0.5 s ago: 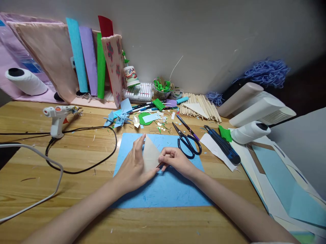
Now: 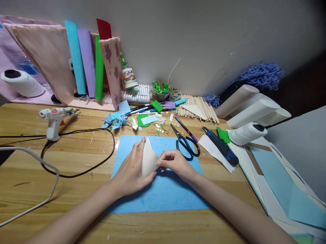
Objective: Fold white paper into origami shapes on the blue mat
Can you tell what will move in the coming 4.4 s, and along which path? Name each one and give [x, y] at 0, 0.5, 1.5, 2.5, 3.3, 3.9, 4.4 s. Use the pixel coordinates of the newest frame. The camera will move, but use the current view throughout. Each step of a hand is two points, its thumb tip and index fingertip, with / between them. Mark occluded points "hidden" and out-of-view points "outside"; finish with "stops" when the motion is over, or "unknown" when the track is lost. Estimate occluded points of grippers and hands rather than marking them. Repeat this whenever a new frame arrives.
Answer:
white origami paper: [149, 158] [151, 157] [148, 157] [147, 157] [154, 150] [151, 153] [155, 154]
left hand: [154, 172]/[147, 138] [154, 167]/[149, 141] [145, 155]/[146, 147] [146, 155]/[146, 145] [149, 157]/[144, 159] [152, 160]/[152, 165] [152, 162]/[147, 171]
right hand: [157, 163]/[159, 165] [158, 159]/[161, 163] [157, 157]/[155, 151] [159, 163]/[155, 162] [161, 154]/[162, 150] [153, 170]/[153, 165] [154, 164]/[154, 166]

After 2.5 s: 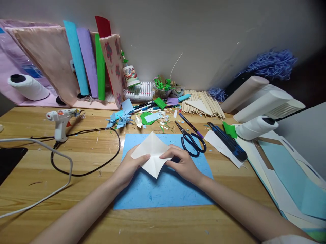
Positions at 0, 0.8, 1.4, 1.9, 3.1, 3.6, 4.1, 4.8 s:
white origami paper: [153, 155] [159, 148] [157, 151] [161, 152] [160, 150] [165, 141] [162, 145] [155, 156]
left hand: [152, 153]/[152, 142] [155, 155]/[150, 156] [159, 157]/[158, 163] [158, 159]/[154, 168] [158, 162]/[155, 166] [150, 153]/[146, 155] [139, 141]/[140, 144] [154, 157]/[153, 162]
right hand: [165, 160]/[161, 159] [168, 151]/[168, 148] [159, 167]/[160, 162] [160, 161]/[160, 164] [164, 158]/[164, 160] [174, 147]/[174, 149] [172, 149]/[174, 152] [165, 163]/[168, 146]

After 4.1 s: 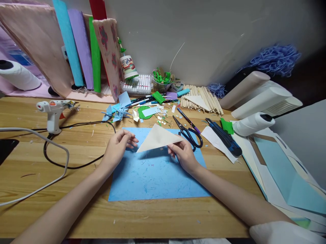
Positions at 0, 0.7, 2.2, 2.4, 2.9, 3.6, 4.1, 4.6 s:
white origami paper: [158, 139] [151, 150] [155, 152] [157, 158] [156, 155] [157, 159] [158, 162] [158, 165]
left hand: [135, 134]/[136, 137] [150, 151]/[149, 156] [155, 155]/[158, 148] [156, 157]/[160, 154] [155, 154]/[158, 159] [151, 149]/[154, 152] [152, 150]/[156, 154] [152, 151]/[154, 158]
right hand: [169, 143]/[171, 146] [160, 157]/[164, 140] [162, 148]/[168, 152] [162, 149]/[169, 152] [161, 150]/[163, 141] [161, 152]/[157, 136] [161, 152]/[155, 142] [160, 154]/[153, 143]

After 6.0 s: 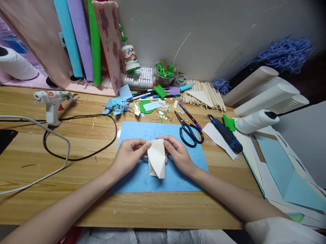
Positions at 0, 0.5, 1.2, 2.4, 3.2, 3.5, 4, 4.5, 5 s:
white origami paper: [156, 159] [156, 159] [156, 161] [157, 163] [151, 157] [157, 152] [158, 159] [151, 145] [155, 162]
left hand: [153, 143]/[155, 146] [152, 143]/[154, 148] [152, 145]/[154, 151] [154, 148]/[150, 156] [149, 141]/[145, 148] [152, 148]/[146, 150] [155, 152]/[153, 163] [146, 142]/[144, 150] [154, 152]/[157, 159]
right hand: [164, 143]/[158, 140] [163, 143]/[159, 149] [162, 145]/[156, 148] [160, 147]/[160, 154] [154, 154]/[156, 158] [162, 144]/[161, 146] [159, 151]/[159, 153] [170, 134]/[169, 137] [161, 152]/[159, 152]

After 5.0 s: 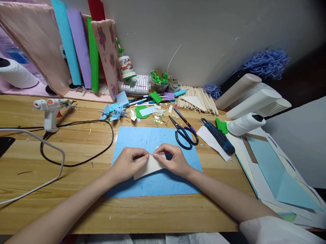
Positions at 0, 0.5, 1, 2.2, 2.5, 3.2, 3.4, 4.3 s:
white origami paper: [150, 165] [152, 156] [153, 151] [146, 157] [145, 151] [153, 149] [152, 151] [153, 153]
left hand: [149, 155]/[152, 163] [140, 150]/[144, 157] [146, 152]/[145, 133] [148, 151]/[148, 148] [145, 148]/[148, 145] [148, 151]/[155, 151] [150, 152]/[153, 149] [150, 154]/[150, 164]
right hand: [155, 156]/[154, 156] [161, 144]/[162, 147] [162, 141]/[163, 142] [161, 149]/[151, 145] [157, 156]/[149, 151] [157, 150]/[157, 152] [155, 152]/[157, 154] [155, 152]/[157, 155]

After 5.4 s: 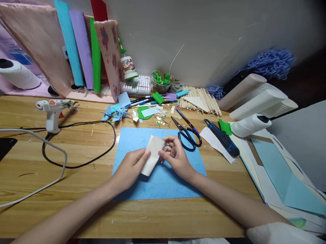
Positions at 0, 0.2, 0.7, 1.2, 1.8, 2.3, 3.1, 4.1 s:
white origami paper: [152, 155] [152, 155] [153, 164] [157, 169] [159, 170] [156, 170] [150, 174] [154, 176]
left hand: [151, 152]/[154, 163] [151, 153]/[156, 161] [150, 150]/[146, 160] [153, 153]/[151, 164] [155, 155]/[157, 159] [153, 149]/[156, 153] [153, 152]/[153, 156] [154, 156]/[155, 161]
right hand: [160, 152]/[162, 143] [159, 150]/[159, 150] [158, 155]/[159, 158] [160, 152]/[159, 148] [159, 151]/[160, 149] [159, 150]/[160, 149] [157, 157]/[157, 156] [156, 157]/[162, 161]

